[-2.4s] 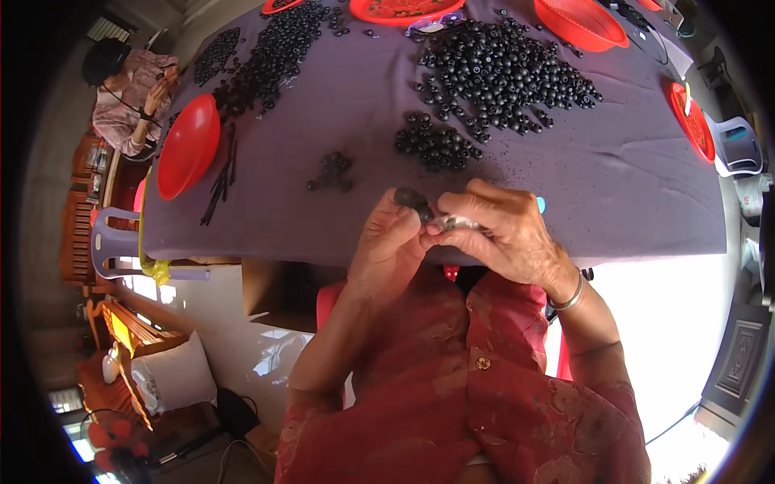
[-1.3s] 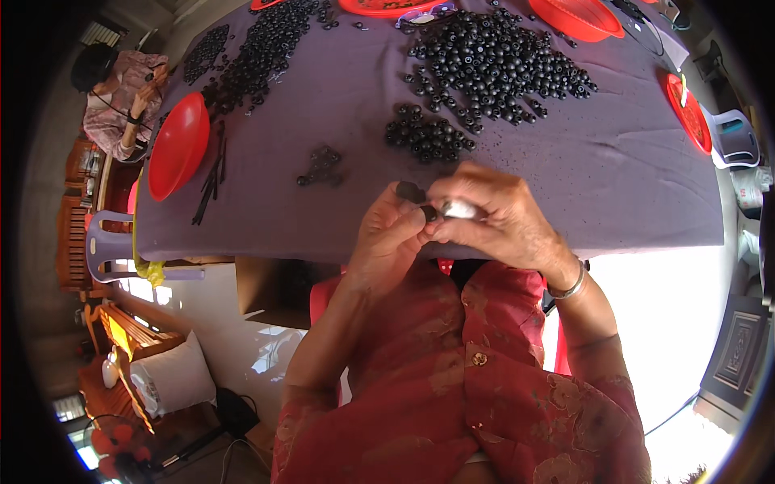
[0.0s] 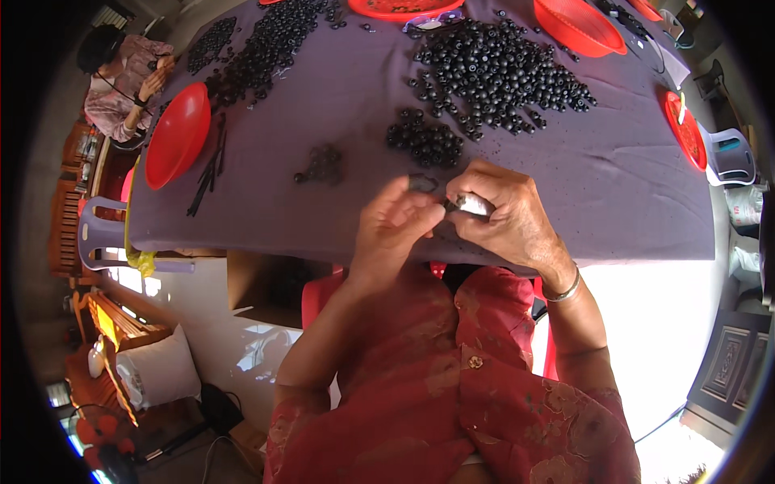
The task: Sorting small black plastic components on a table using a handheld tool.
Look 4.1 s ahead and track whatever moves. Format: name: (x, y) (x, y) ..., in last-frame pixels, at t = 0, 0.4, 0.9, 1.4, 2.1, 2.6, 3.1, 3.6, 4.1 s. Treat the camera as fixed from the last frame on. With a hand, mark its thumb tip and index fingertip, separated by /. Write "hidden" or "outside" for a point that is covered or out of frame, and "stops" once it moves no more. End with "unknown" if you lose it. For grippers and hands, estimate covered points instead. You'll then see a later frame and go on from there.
white-wrapped craft knife with blue handle: (476, 204) (473, 220) (476, 215) (463, 221) (475, 193) (468, 161) (463, 204) (474, 211) (467, 223)
small black plastic bead: (449, 207) (438, 220) (434, 223) (432, 222) hidden hidden hidden hidden hidden
left hand: (433, 205)/(430, 187) (425, 214)/(432, 201) (426, 220)/(430, 207) (423, 212)/(425, 201) (417, 216)/(412, 199) (335, 170)/(322, 165) (435, 208)/(429, 198) (427, 216)/(432, 199) (424, 224)/(426, 197)
right hand: (461, 210)/(456, 194) (441, 234)/(439, 213) (438, 228)/(439, 221) (429, 241)/(432, 212) (465, 199)/(475, 195) (459, 172)/(455, 155) (448, 208)/(436, 190) (433, 236)/(433, 211) (427, 242)/(432, 226)

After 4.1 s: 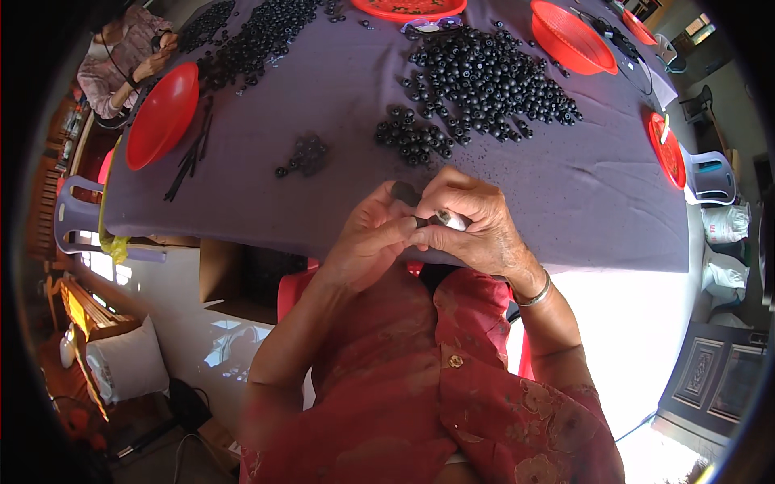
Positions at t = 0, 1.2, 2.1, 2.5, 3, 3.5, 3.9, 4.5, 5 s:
white-wrapped craft knife with blue handle: (454, 221) (444, 209) (468, 183) (439, 158) (444, 209) (448, 221) (455, 210) (433, 217) (432, 215)
small black plastic bead: (420, 223) (402, 203) hidden hidden hidden hidden hidden hidden hidden
small black plastic bead: hidden hidden hidden hidden hidden (420, 225) (415, 219) (400, 208) (400, 210)
left hand: (411, 220)/(414, 194) (389, 199)/(398, 182) (390, 198)/(388, 189) (325, 161)/(309, 151) (415, 207)/(414, 198) (410, 221)/(413, 207) (410, 217)/(414, 206) (390, 205)/(385, 189) (391, 206)/(386, 188)
right hand: (412, 238)/(419, 222) (417, 226)/(418, 200) (448, 194)/(455, 185) (431, 167)/(431, 152) (430, 212)/(418, 196) (415, 235)/(420, 223) (422, 214)/(422, 210) (408, 236)/(414, 200) (410, 234)/(413, 203)

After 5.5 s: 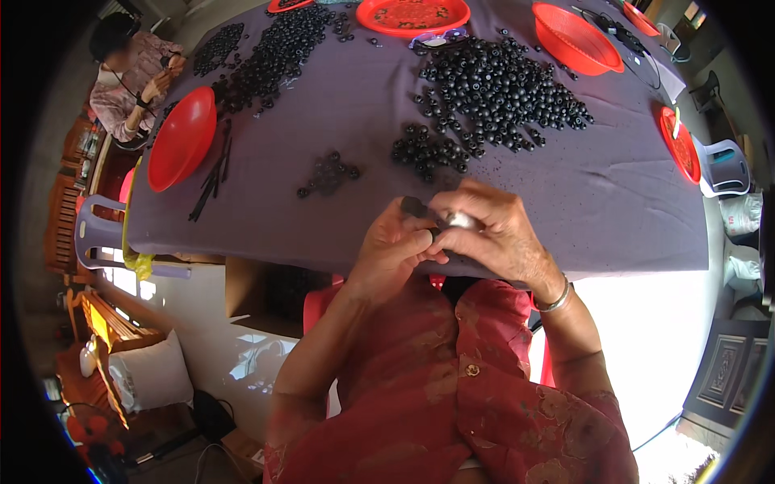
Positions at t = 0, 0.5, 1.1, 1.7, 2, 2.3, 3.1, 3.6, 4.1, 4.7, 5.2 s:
white-wrapped craft knife with blue handle: (463, 220) (476, 205) (490, 190) (473, 167) (466, 204) (468, 232) (479, 214) (451, 235) (451, 230) (468, 196) (453, 234)
left hand: (431, 234)/(425, 212) (424, 224)/(421, 209) (334, 178)/(320, 168) (396, 207)/(389, 196) (433, 209)/(432, 202) (436, 228)/(438, 216) (423, 228)/(424, 216) (406, 222)/(405, 208) (408, 219)/(411, 212) (415, 226)/(416, 212) (420, 229)/(423, 217)
right hand: (439, 233)/(441, 210) (452, 204)/(466, 204) (476, 195)/(492, 192) (465, 174)/(467, 161) (460, 203)/(460, 193) (443, 242)/(450, 228) (442, 229)/(445, 217) (434, 247)/(434, 224) (435, 242)/(436, 223) (453, 205)/(454, 192) (427, 244)/(427, 239)

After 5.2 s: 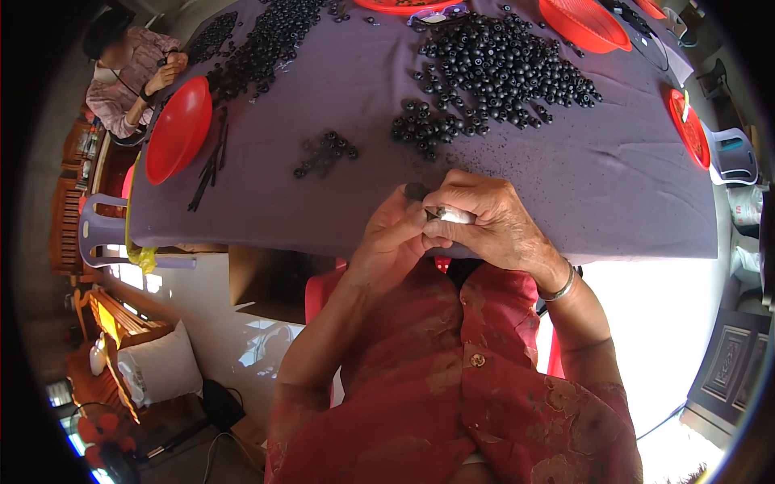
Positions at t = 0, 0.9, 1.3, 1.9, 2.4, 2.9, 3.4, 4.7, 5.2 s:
white-wrapped craft knife with blue handle: (457, 215) (469, 178) (479, 165) (431, 173) (455, 205) (456, 201) stops
purple and white wrapper: (438, 16) (438, 16) (438, 16) (438, 16) (425, 30) (422, 9) (411, 3) outside outside
left hand: (422, 210)/(425, 198) (344, 170)/(330, 162) (341, 163)/(327, 157) (424, 177)/(423, 181) (429, 194)/(428, 192) (439, 196)/(433, 193) (440, 202)/(437, 198) (443, 199)/(441, 195) (445, 202)/(443, 198)
right hand: (430, 226)/(430, 220) (459, 189)/(470, 165) (476, 175)/(481, 156) (437, 161)/(414, 118) (442, 34)/(441, 35) (444, 19)/(435, 14) (425, 2)/(424, 2) (447, 24)/(448, 23) outside

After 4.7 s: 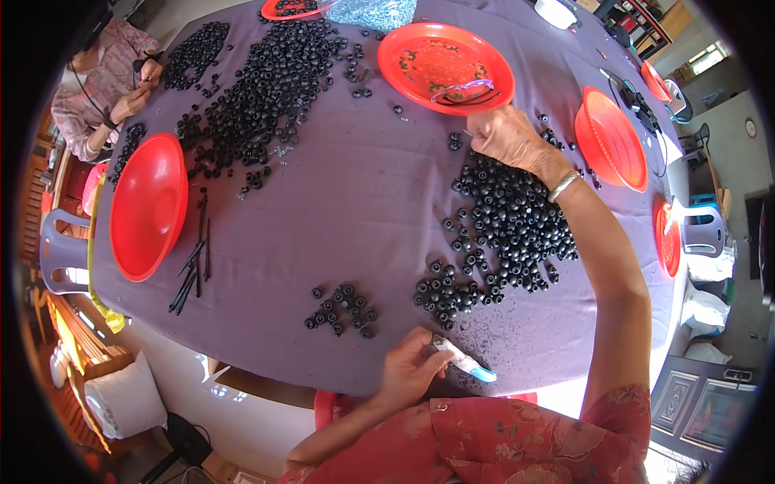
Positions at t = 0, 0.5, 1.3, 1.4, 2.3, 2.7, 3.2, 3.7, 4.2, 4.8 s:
white-wrapped craft knife with blue handle: (464, 361) (464, 360) (454, 356) (458, 362) (502, 287) (506, 377) (490, 381) (484, 390) (497, 364) (462, 387)
small black plastic bead: hidden hidden hidden hidden hidden (465, 382) (459, 383) (461, 387) (451, 384) (437, 372)
left hand: (448, 354)/(447, 350) (449, 355)/(448, 351) (444, 351)/(442, 348) (446, 353)/(442, 348) (455, 359)/(453, 356) (452, 378)/(465, 365) (449, 380)/(457, 370) (447, 378)/(456, 374) (443, 384)/(447, 377) (427, 369)/(432, 368)
right hand: (482, 133)/(483, 132) (426, 67)/(430, 66) (460, 368)/(462, 343) (459, 378)/(461, 355) (491, 301)/(500, 288) (466, 389)/(467, 385) (454, 394)/(459, 383) (453, 401)/(461, 391) (471, 372)/(470, 364) (451, 398)/(456, 379)

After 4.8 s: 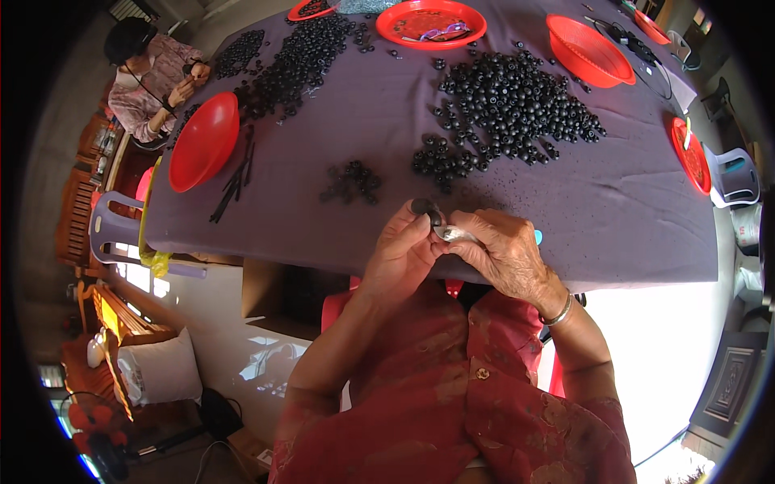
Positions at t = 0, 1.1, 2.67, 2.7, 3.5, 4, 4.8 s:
white-wrapped craft knife with blue handle: (461, 234) (470, 204) (463, 182) (460, 183) (479, 235) (481, 239) (461, 243)
small black plastic bead: (435, 220) (454, 235) hidden hidden hidden hidden hidden
small black plastic bead: hidden hidden hidden hidden (451, 238) (445, 247) (429, 234)
left hand: (423, 216)/(428, 213) (443, 232)/(450, 230) (342, 169)/(328, 160) (351, 173)/(339, 164) (442, 233)/(444, 222) (438, 244)/(441, 232) (420, 232)/(423, 219)
right hand: (451, 247)/(453, 223) (465, 220)/(464, 202) (459, 192)/(466, 182) (458, 192)/(465, 182) (449, 253)/(451, 232) (448, 251)/(451, 247) (447, 258)/(455, 233)

